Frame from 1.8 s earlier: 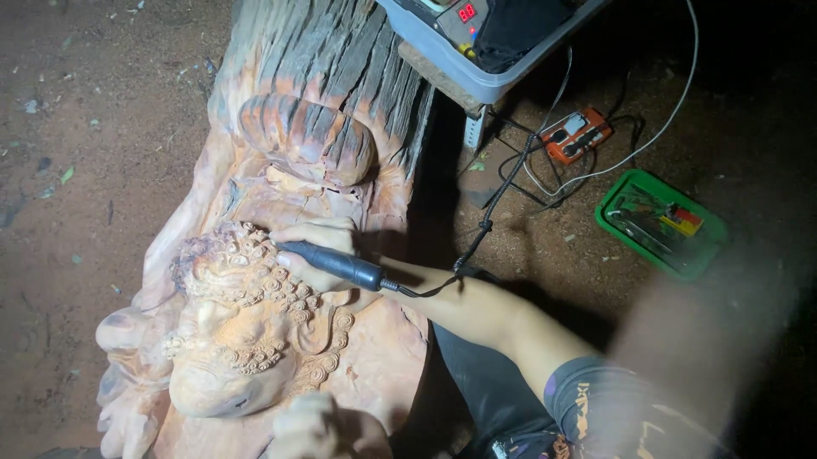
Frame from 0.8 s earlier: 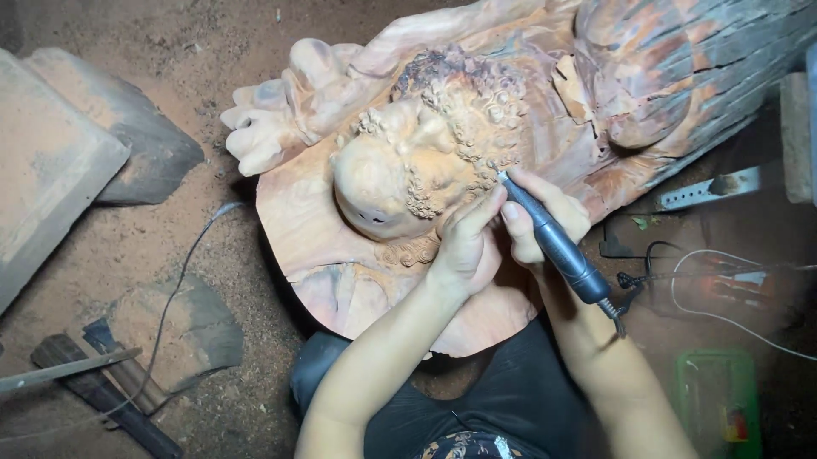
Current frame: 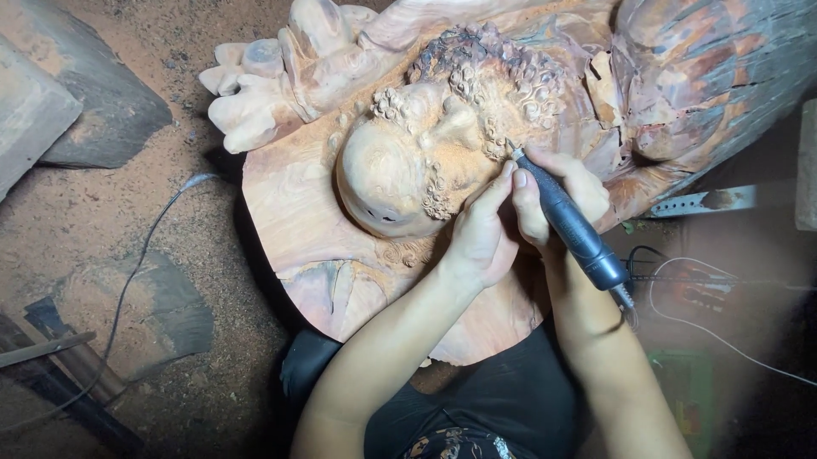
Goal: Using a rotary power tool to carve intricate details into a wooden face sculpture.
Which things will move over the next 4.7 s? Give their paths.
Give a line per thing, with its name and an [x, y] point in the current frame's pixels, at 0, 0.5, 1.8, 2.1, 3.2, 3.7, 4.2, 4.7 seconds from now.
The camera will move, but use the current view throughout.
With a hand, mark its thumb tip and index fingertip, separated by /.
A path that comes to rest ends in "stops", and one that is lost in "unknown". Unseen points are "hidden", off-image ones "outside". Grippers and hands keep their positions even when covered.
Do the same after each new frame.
dark blue rotary carving tool: [569, 222] [562, 229] [574, 249] [527, 247] [564, 267] [549, 277] [503, 288] [467, 290]
left hand: [511, 159]/[528, 164] [511, 156]/[520, 162] [524, 179]/[530, 185] [510, 185]/[537, 183] [553, 201]/[579, 208] [532, 214]/[562, 219] [487, 220]/[517, 224] [435, 222]/[468, 221]
right hand: [521, 167]/[530, 149] [512, 169]/[521, 152] [527, 210]/[551, 163] [522, 324]/[555, 269] outside outside outside [611, 378]/[621, 342]

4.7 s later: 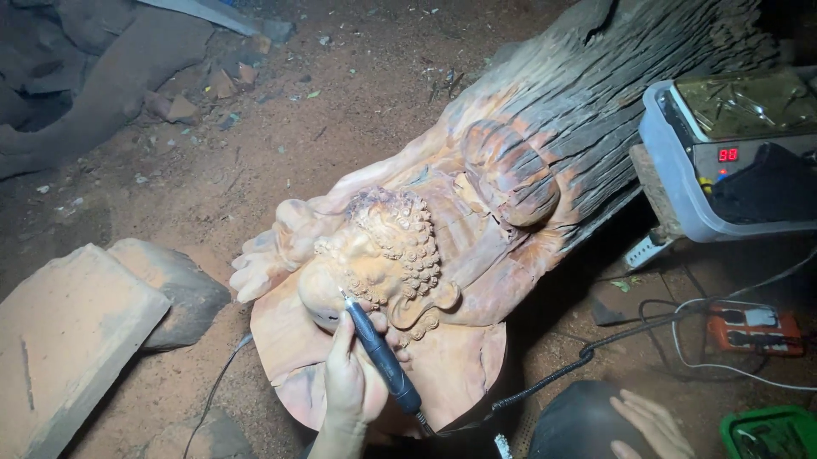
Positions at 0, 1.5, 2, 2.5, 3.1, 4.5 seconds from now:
dark blue rotary carving tool: [382, 357] [479, 322] [497, 299] [457, 278] [446, 279] [437, 293]
left hand: [347, 312]/[369, 306] [437, 288]/[453, 288] [448, 269]/[458, 266] [412, 255]/[425, 246] [407, 253]/[419, 247] [395, 266]/[403, 263]
right hand: [615, 446]/[610, 402] [487, 413]/[484, 371] [442, 284]/[449, 256] [406, 260]/[411, 245] [401, 261]/[406, 248] [394, 269]/[399, 257]

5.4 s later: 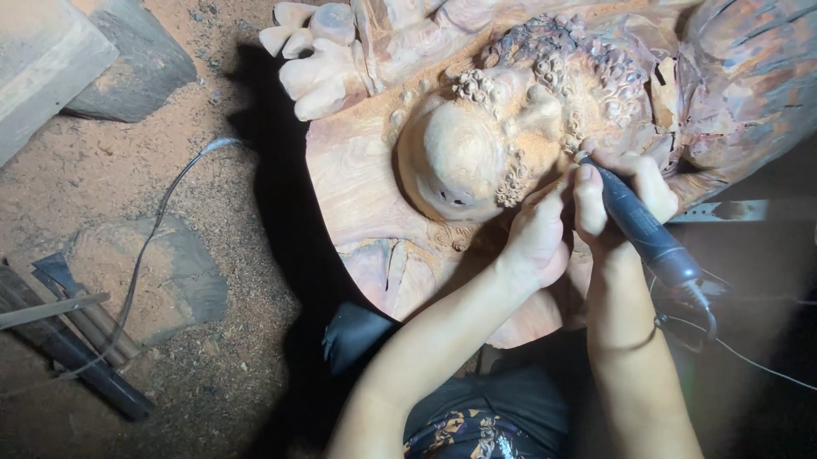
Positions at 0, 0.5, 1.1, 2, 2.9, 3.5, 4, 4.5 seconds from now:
dark blue rotary carving tool: [641, 224] [605, 233] [600, 234] [596, 229] [602, 231] [596, 238] stops
left hand: [565, 165]/[586, 167] [564, 167]/[578, 183] [566, 164]/[573, 178] [579, 138]/[590, 152] [572, 157]/[582, 173] [571, 152]/[576, 171] [563, 151]/[567, 174] [565, 151]/[572, 166]
right hand: [585, 163]/[597, 155] [568, 159]/[581, 150] [561, 156]/[577, 150] [560, 159]/[576, 152] [568, 160]/[582, 154] [558, 166]/[574, 162] [560, 157]/[577, 150] [558, 164]/[575, 155]

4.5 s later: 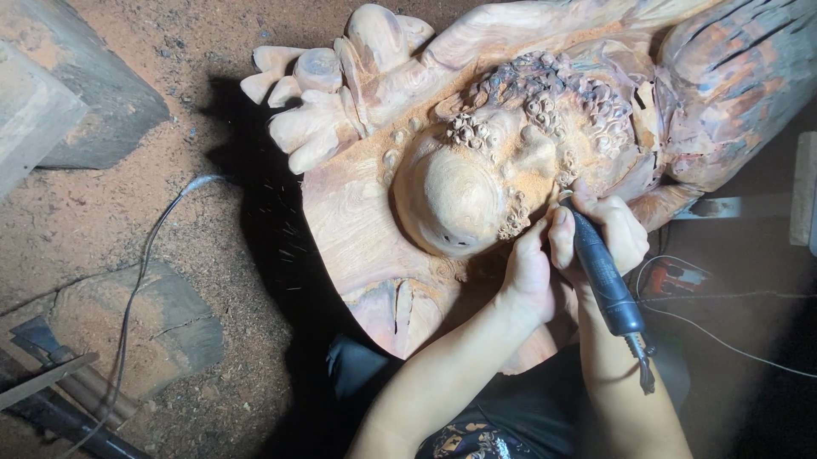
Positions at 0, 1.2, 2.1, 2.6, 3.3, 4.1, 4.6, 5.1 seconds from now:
dark blue rotary carving tool: [601, 270] [591, 271] [608, 273] [607, 270] [599, 274] [604, 272] [620, 281] [668, 259]
left hand: [564, 190]/[573, 205] [557, 197]/[566, 208] [558, 195]/[569, 209] [559, 194]/[571, 206] [562, 192]/[571, 203] [559, 198]/[571, 206] [570, 203]/[583, 216] [583, 204]/[600, 218]
right hand: [559, 204]/[574, 194] [551, 206]/[565, 197] [560, 212]/[572, 199] [559, 208]/[572, 197] [558, 208]/[571, 197] [562, 210]/[577, 199] [578, 221]/[590, 207] [596, 207]/[603, 186]

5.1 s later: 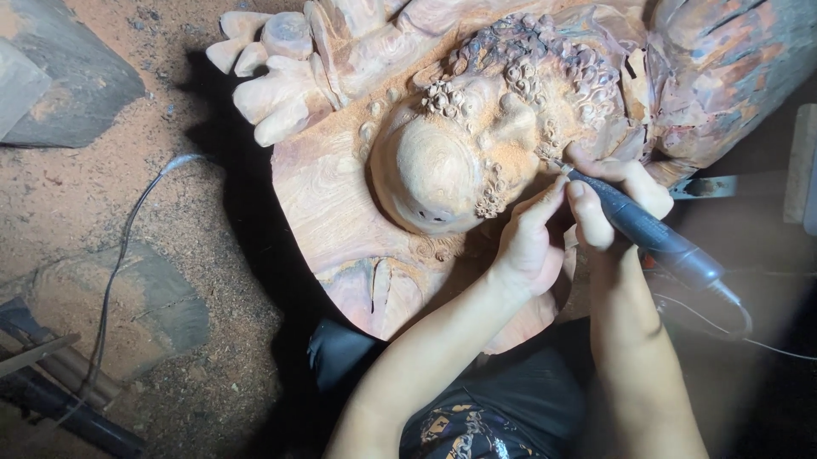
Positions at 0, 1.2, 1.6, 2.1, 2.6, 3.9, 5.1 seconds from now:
dark blue rotary carving tool: [646, 231] [594, 254] [593, 246] [597, 253] [640, 222] [644, 223] [642, 233]
left hand: [561, 176]/[578, 190] [557, 181]/[555, 200] [553, 175]/[552, 191] [555, 181]/[558, 195] [559, 169]/[575, 180] [561, 168]/[576, 175] [572, 174]/[586, 176]
right hand: [573, 178]/[581, 156] [555, 212]/[571, 176] [552, 204]/[566, 176] [554, 205]/[567, 179] [575, 175]/[583, 153] [577, 170]/[583, 152] [584, 179]/[592, 160]

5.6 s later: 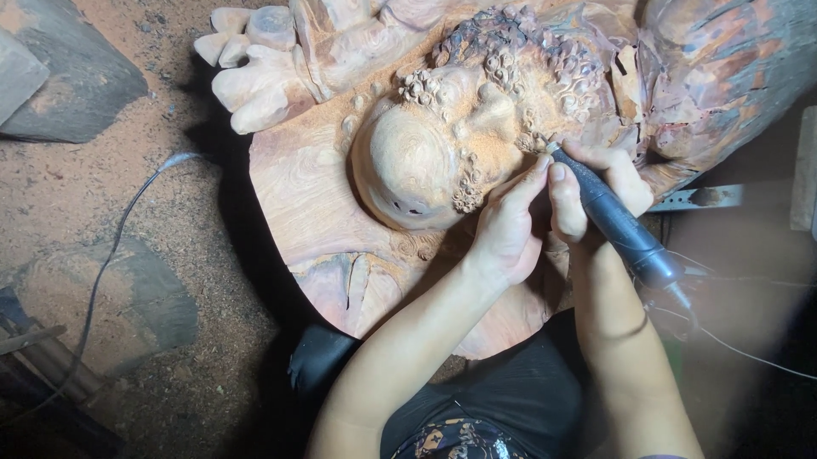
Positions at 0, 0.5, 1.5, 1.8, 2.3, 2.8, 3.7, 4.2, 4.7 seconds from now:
dark blue rotary carving tool: [614, 218] [586, 230] [584, 231] [584, 229] [600, 224] [666, 233] [619, 205] [617, 210] [666, 227]
left hand: [542, 156]/[556, 163] [532, 153]/[543, 165] [534, 161]/[542, 167] [533, 161]/[541, 168] [537, 156]/[551, 166] [587, 181]/[600, 177] [560, 155]/[573, 145] [556, 157]/[565, 143] [593, 178]/[604, 170]
right hand: [564, 158]/[573, 140] [539, 165]/[552, 151] [537, 166]/[549, 153] [538, 163]/[550, 150] [551, 163]/[567, 146] [584, 173]/[595, 150] [566, 157]/[570, 139] [563, 160]/[571, 143] [610, 196]/[607, 167]

